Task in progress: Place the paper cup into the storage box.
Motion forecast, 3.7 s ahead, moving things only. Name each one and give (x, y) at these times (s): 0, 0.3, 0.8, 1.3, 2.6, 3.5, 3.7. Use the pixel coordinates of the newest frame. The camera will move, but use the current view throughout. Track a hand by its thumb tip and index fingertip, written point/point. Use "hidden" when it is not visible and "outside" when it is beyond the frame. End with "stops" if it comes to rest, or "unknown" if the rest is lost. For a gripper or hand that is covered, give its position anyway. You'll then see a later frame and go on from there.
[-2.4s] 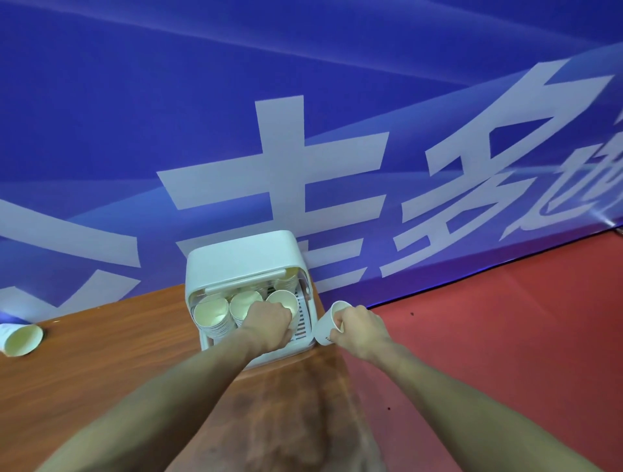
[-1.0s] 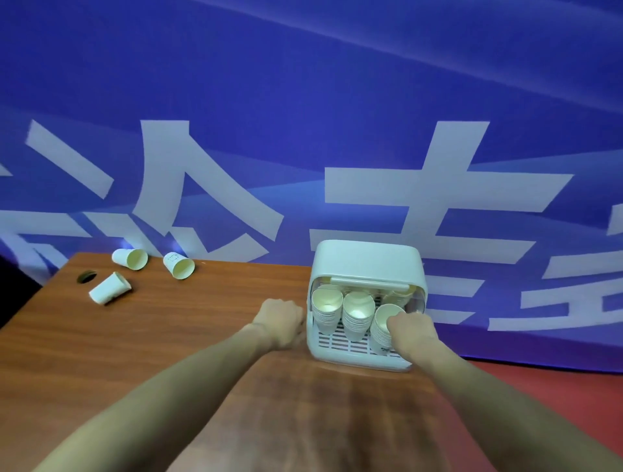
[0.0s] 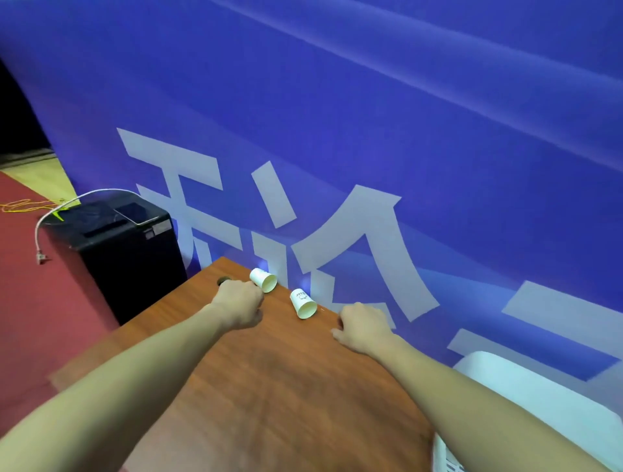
white paper cup: (248, 303) (248, 303) (248, 298) (256, 310) (365, 315) (594, 468) outside
white paper cup: (303, 304) (303, 304) (303, 304) (302, 300) (400, 329) outside outside
left hand: (260, 310)/(253, 304) (241, 297)/(237, 291) (243, 290)/(246, 282) (251, 299)/(248, 300) (365, 311)/(355, 310) outside outside
right hand: (332, 327)/(344, 324) (302, 303)/(313, 303) (286, 296)/(298, 297) (301, 298)/(305, 304) (414, 335)/(416, 342) outside outside

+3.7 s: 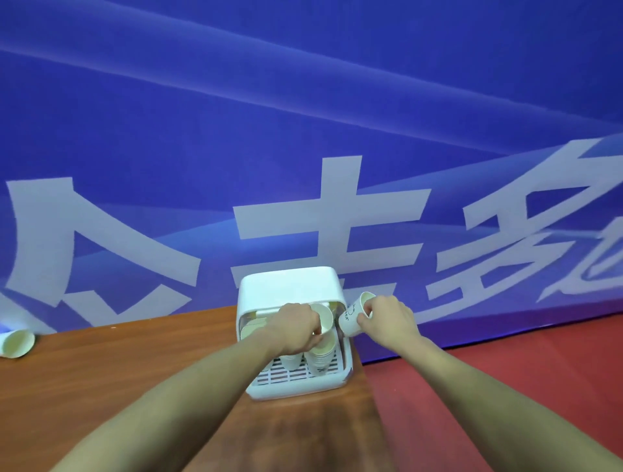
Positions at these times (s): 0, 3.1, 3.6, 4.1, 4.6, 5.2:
left hand: (319, 332)/(308, 337) (95, 346)/(93, 342) outside outside outside outside
right hand: (365, 317)/(374, 322) (178, 316)/(192, 314) (10, 350)/(36, 344) outside outside/(4, 350) (16, 339)/(22, 340)

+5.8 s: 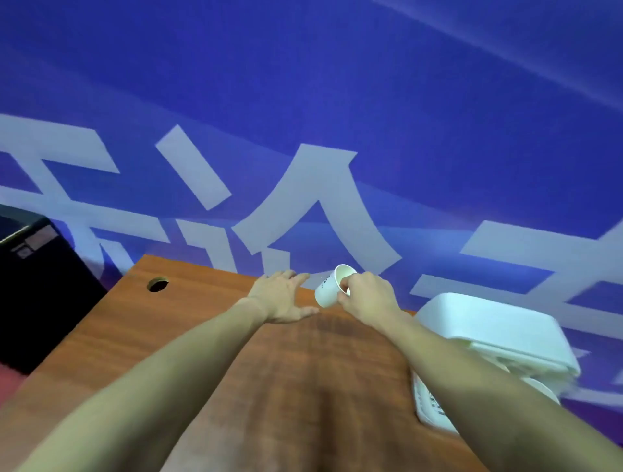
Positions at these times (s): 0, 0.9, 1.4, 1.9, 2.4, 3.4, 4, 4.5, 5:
white paper cup: (333, 286) (583, 394) (554, 403) (545, 402) (555, 405) hidden hidden hidden hidden
stack of white paper cups: (499, 407) (499, 407) (499, 407) (499, 407) (499, 407) (535, 399) (561, 405) stops
stack of white paper cups: (478, 383) (478, 383) (478, 383) (478, 383) (478, 383) (478, 383) (478, 383) (486, 381) (494, 385)
left hand: (318, 308)/(308, 271) (551, 402)/(545, 350) (534, 407)/(531, 360) (536, 408)/(534, 363) (543, 407)/(523, 426) (548, 396)/(546, 411) (487, 403)/(500, 416) (498, 418)/(506, 396) (477, 412)/(485, 414)
right hand: (345, 291)/(347, 293) (605, 408)/(611, 417) (581, 433)/(566, 428) (574, 420)/(566, 419) (581, 407)/(586, 433) (564, 395)/(546, 398) (554, 421)/(550, 440) (496, 405)/(488, 377) (499, 411)/(497, 391)

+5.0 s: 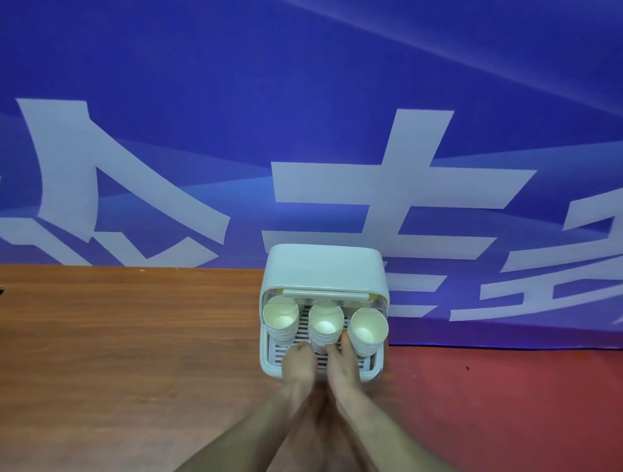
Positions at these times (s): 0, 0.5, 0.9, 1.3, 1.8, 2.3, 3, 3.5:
left hand: (303, 355)/(313, 355) (268, 335)/(264, 320) (280, 334)/(279, 319) (285, 355)/(301, 358) (353, 372)/(371, 355) (359, 368)/(371, 343) (342, 365)/(351, 370) (318, 363)/(320, 337)
right hand: (323, 349)/(329, 330) (289, 361)/(275, 339) (281, 352)/(275, 328) (339, 366)/(334, 363) (369, 356)/(367, 338) (365, 359)/(374, 334) (359, 372)/(356, 362) (333, 372)/(320, 347)

